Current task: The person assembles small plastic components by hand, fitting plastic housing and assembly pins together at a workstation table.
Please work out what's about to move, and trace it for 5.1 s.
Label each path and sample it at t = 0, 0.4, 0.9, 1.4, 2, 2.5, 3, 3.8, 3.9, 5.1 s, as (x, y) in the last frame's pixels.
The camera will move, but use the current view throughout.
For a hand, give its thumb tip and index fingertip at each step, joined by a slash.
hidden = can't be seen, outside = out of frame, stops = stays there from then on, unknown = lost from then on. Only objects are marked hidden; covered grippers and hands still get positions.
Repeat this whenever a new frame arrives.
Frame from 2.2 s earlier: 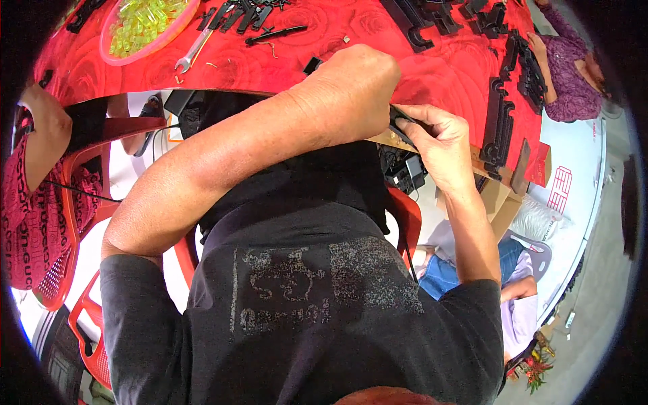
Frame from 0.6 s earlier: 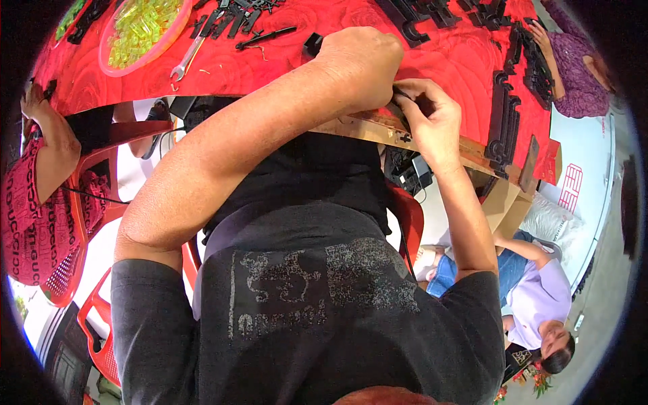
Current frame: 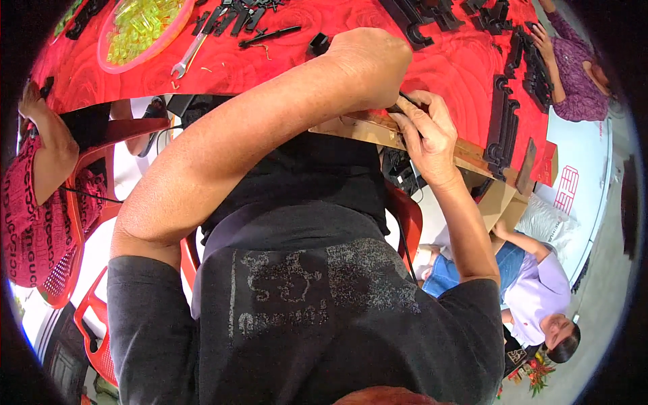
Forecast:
long black plastic housing: (401, 101) (404, 105) (400, 103) (395, 101) (384, 94) (377, 88) (380, 92) (379, 94) (379, 93) (372, 84)
left hand: (379, 81)/(380, 66) (379, 84)/(381, 70) (374, 82)/(378, 69) (375, 80)/(378, 68) (365, 65)/(366, 57) (340, 82)/(361, 73) (345, 89)/(375, 89) (349, 79)/(365, 82) (348, 78)/(364, 80) (357, 71)/(360, 56)

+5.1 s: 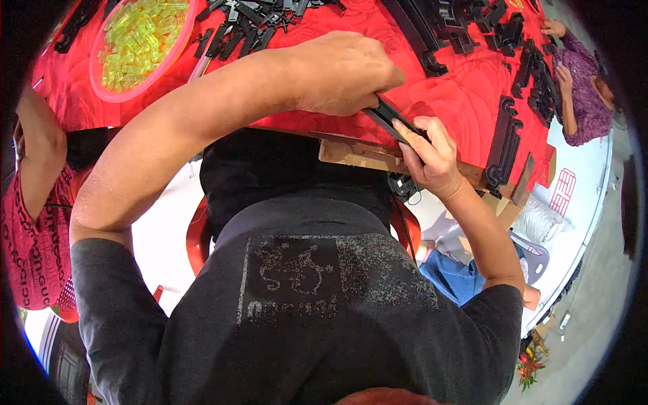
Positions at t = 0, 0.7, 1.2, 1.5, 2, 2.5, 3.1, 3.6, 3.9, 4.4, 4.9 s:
left hand: (369, 100)/(374, 85) (364, 94)/(376, 84) (365, 94)/(370, 80) (364, 98)/(366, 85) (350, 111)/(372, 102) (354, 110)/(373, 103) (346, 107)/(360, 99) (350, 109)/(362, 101) (346, 108)/(370, 101) (345, 107)/(370, 102) (353, 102)/(365, 89)
right hand: (402, 143)/(397, 122) (402, 145)/(395, 123) (402, 144)/(394, 120) (400, 143)/(391, 118) (401, 144)/(389, 116) (402, 143)/(388, 114) (402, 143)/(386, 111) (402, 143)/(383, 111) (401, 144)/(383, 111) (400, 143)/(381, 110) (399, 141)/(379, 107)

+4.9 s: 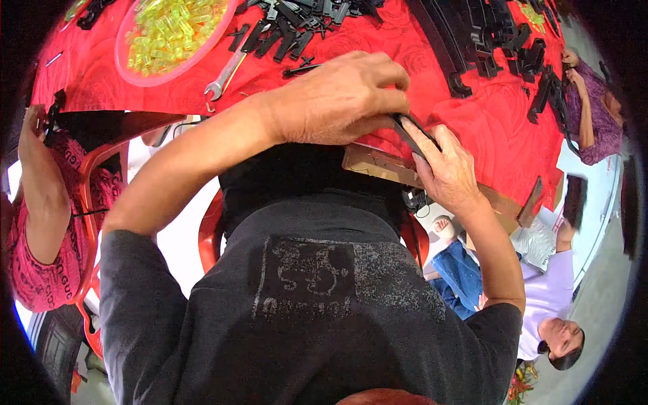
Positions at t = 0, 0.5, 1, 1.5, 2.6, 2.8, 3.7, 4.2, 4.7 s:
long black plastic housing: (402, 124) (387, 107) (394, 107) (401, 115) (404, 119) (404, 117) (409, 127) (402, 118) (407, 125)
thin black pen-like tool: (302, 70) (315, 63) (357, 53) hidden hidden hidden hidden hidden hidden
left hand: (383, 114)/(396, 102) (292, 68)/(287, 57) (333, 50)/(332, 46) (373, 100)/(369, 92) (380, 100)/(378, 93) (379, 99)/(375, 92) (392, 103)/(388, 98) (383, 95)/(380, 90) (386, 101)/(382, 96)

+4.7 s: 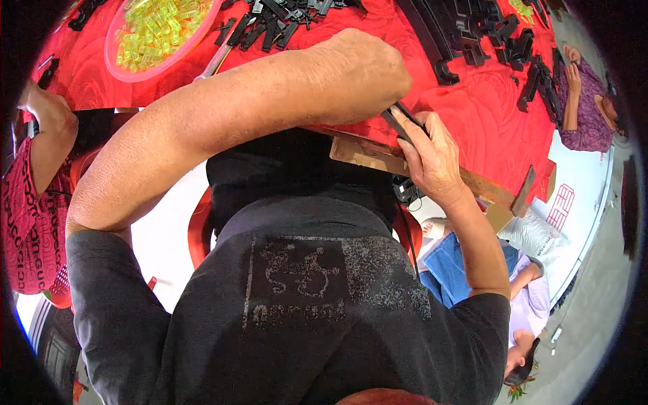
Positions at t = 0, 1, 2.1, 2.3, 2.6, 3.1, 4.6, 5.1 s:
long black plastic housing: (394, 114) (398, 122) (390, 108) (390, 109) (389, 109) (390, 110) (402, 129) (390, 108)
left hand: (371, 91)/(367, 86) (380, 94)/(377, 89) (358, 92)/(359, 86) (360, 92)/(359, 87) (363, 93)/(362, 87) (365, 95)/(365, 87) (370, 110)/(370, 102) (363, 99)/(359, 92)

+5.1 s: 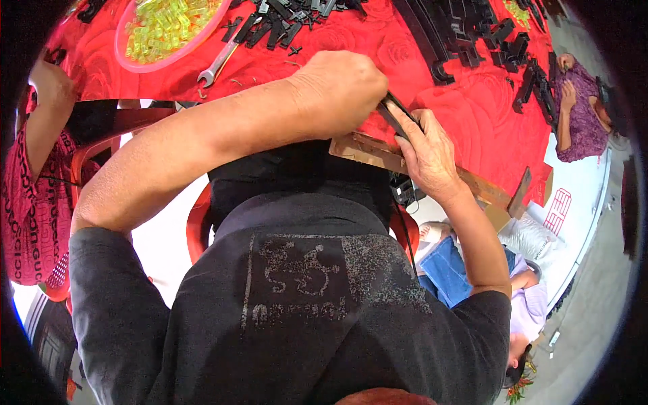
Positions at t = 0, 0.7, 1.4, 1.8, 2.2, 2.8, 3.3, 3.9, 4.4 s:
long black plastic housing: (389, 107) (383, 98) (382, 96) (390, 98) (389, 103) (387, 97) (386, 94) (386, 102) (383, 99)
left hand: (363, 97)/(359, 90) (357, 84)/(338, 83) (360, 94)/(340, 91) (355, 97)/(335, 94) (350, 97)/(331, 95) (356, 95)/(337, 93) (362, 93)/(341, 90) (375, 79)/(360, 70) (373, 82)/(359, 72)
right hand: (400, 141)/(391, 107) (401, 139)/(392, 99) (401, 138)/(390, 95) (400, 139)/(407, 87) (402, 147)/(413, 117) (402, 144)/(401, 117) (401, 145)/(397, 109) (399, 146)/(393, 108) (399, 143)/(391, 107)

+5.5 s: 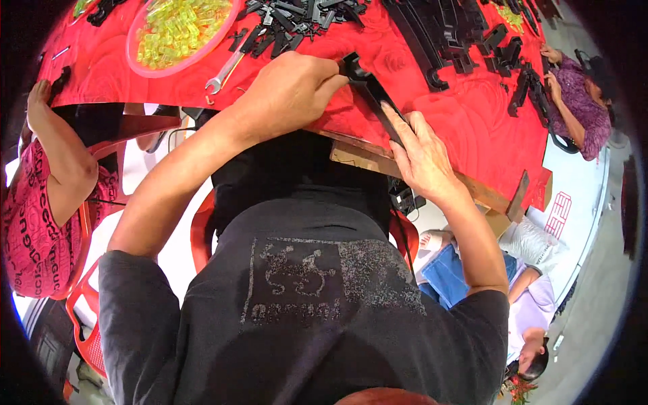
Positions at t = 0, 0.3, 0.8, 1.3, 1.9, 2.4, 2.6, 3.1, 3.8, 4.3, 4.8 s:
long black plastic housing: (377, 97) (376, 96) (376, 94) (376, 93) (392, 116) (403, 112) (398, 100) (395, 102) (408, 114) (412, 121) (421, 123)
thin black pen-like tool: (352, 79) (357, 88) (358, 68) (381, 47) (395, 37) (358, 52) (344, 58) stops
left hand: (347, 80)/(328, 81) (348, 87)/(329, 90) (347, 72)/(337, 70) (371, 45)/(362, 48) (383, 42)/(377, 39) (374, 75)/(364, 51) (400, 116)/(381, 91) (384, 115)/(379, 97) (390, 137)/(382, 135) (394, 138)/(388, 133) (406, 138)/(390, 135)
right hand: (394, 146)/(386, 105) (394, 146)/(386, 104) (392, 143)/(386, 103) (389, 139)/(389, 100) (397, 134)/(383, 129) (402, 132)/(394, 119) (399, 128)/(392, 108) (425, 122)/(410, 104) (447, 98)/(420, 82) (451, 111)/(421, 90) (459, 117)/(429, 93)

